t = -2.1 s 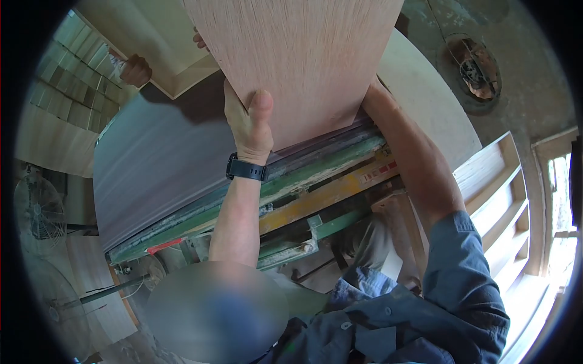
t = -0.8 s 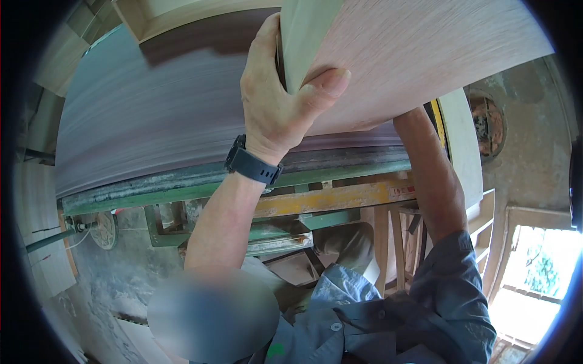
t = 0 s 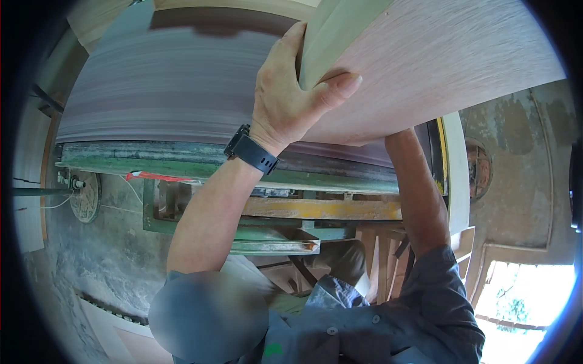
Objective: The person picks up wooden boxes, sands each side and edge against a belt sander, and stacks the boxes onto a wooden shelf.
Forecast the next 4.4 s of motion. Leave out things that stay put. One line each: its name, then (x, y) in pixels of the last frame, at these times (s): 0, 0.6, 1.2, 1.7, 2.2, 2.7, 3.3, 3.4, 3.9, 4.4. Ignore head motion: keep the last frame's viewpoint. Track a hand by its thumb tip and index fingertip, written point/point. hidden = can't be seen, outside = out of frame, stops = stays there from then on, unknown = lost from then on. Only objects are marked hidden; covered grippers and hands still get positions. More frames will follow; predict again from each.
long open wooden box: (414, 59) (376, 31) (341, 26) (151, 11) hidden (434, 156) (403, 128) (400, 123) (377, 102) (333, 94)
left hand: (364, 88)/(322, 29) (280, 55)/(258, 14) (212, 54)/(212, 14) (104, 129)/(101, 96) (71, 334)/(55, 198) unknown
right hand: (380, 72)/(372, 69) (347, 54)/(338, 55) (319, 44)/(309, 48) (228, 29)/(217, 42) (531, 194)/(475, 194) (509, 141)/(492, 149) (468, 105)/(460, 118) (465, 103)/(459, 117) (464, 103)/(460, 108) (462, 100)/(457, 112)

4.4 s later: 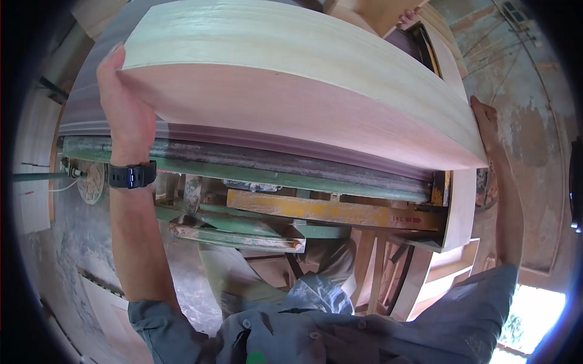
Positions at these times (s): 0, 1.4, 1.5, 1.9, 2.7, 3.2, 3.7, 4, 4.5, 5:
long open wooden box: (301, 86) hidden hidden (452, 62) (445, 96) (430, 85) (391, 50) (360, 21) (140, 1) hidden

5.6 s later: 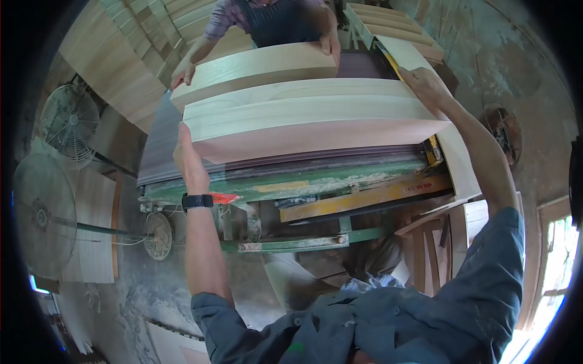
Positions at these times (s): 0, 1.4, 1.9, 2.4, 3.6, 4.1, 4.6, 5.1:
long open wooden box: (310, 118) (295, 123) (292, 123) (320, 121) (307, 126) (298, 121) (338, 119) (340, 122)
left hand: (178, 129)/(189, 123) (198, 128)/(203, 126) (197, 129)/(202, 127) (199, 129)/(208, 129) (187, 131)/(192, 125) (181, 120)/(171, 134) (239, 96)/(222, 105) (239, 95)/(223, 105)
right hand: (399, 70)/(412, 88) (401, 74)/(414, 90) (400, 74)/(414, 90) (423, 82)/(425, 82) (442, 106)/(431, 105) (405, 69)/(408, 66) (413, 89)/(421, 80) (414, 88)/(417, 83)

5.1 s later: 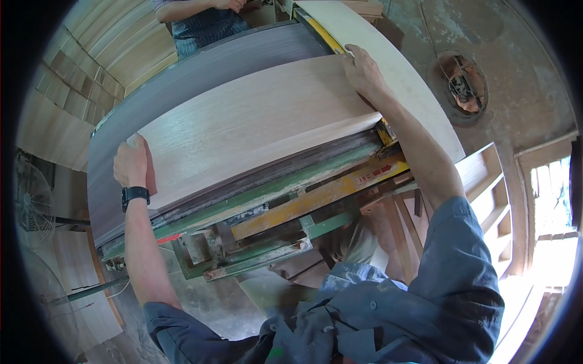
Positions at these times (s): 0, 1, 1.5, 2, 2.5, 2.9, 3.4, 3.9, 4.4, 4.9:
long open wooden box: (255, 127) (238, 129) (198, 128) (149, 200) (160, 216) (174, 188) (199, 144) (209, 133) (314, 190) (495, 243)
left hand: (137, 134)/(128, 148) (134, 136)/(128, 149) (83, 160)/(92, 168) (55, 261)/(63, 234) (57, 286)/(58, 264) (58, 258)/(62, 224) (111, 206)/(104, 174) (120, 190)/(115, 160) (117, 272)/(100, 220) (390, 265)/(392, 249)
right hand: (348, 55)/(351, 47) (347, 58)/(355, 49) (368, 39)/(370, 40) (492, 71)/(463, 32) (445, 51)/(398, 40) (361, 102)/(338, 81) (331, 78)/(320, 62) (331, 75)/(321, 60) (452, 144)/(452, 114) (546, 230)/(549, 227)

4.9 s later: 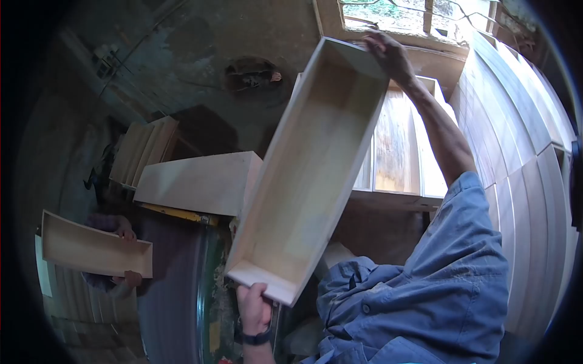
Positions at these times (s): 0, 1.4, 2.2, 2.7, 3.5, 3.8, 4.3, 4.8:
long open wooden box: (310, 168) (303, 119) (300, 116) (298, 123) (301, 118) (307, 117) (298, 123) (298, 123)
long open wooden box: (559, 223) (559, 223) (559, 223) (559, 223) (559, 223) hidden hidden (194, 126)
left hand: (264, 285)/(261, 273) (281, 177)/(283, 177) (287, 169)/(288, 173) (286, 168)/(289, 173) (285, 167)/(288, 170) (285, 166)/(290, 171) (270, 179)/(268, 184) (181, 339)/(122, 289)
right hand: (370, 42)/(372, 32) (327, 126)/(337, 120) (534, 110)/(540, 114) (538, 113)/(542, 109) (559, 148)/(566, 146) (559, 184)/(564, 188) unknown

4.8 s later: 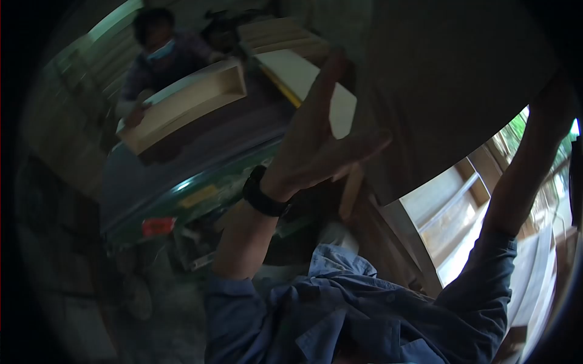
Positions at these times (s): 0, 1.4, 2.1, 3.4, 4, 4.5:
long open wooden box: (451, 86) (214, 97) (241, 101) (236, 111) (220, 115) (142, 117)
left hand: (372, 135)/(328, 61) (190, 117)/(191, 108) (207, 114)/(207, 109) (191, 125)/(193, 121) (180, 126)/(185, 124) (146, 157)/(147, 147)

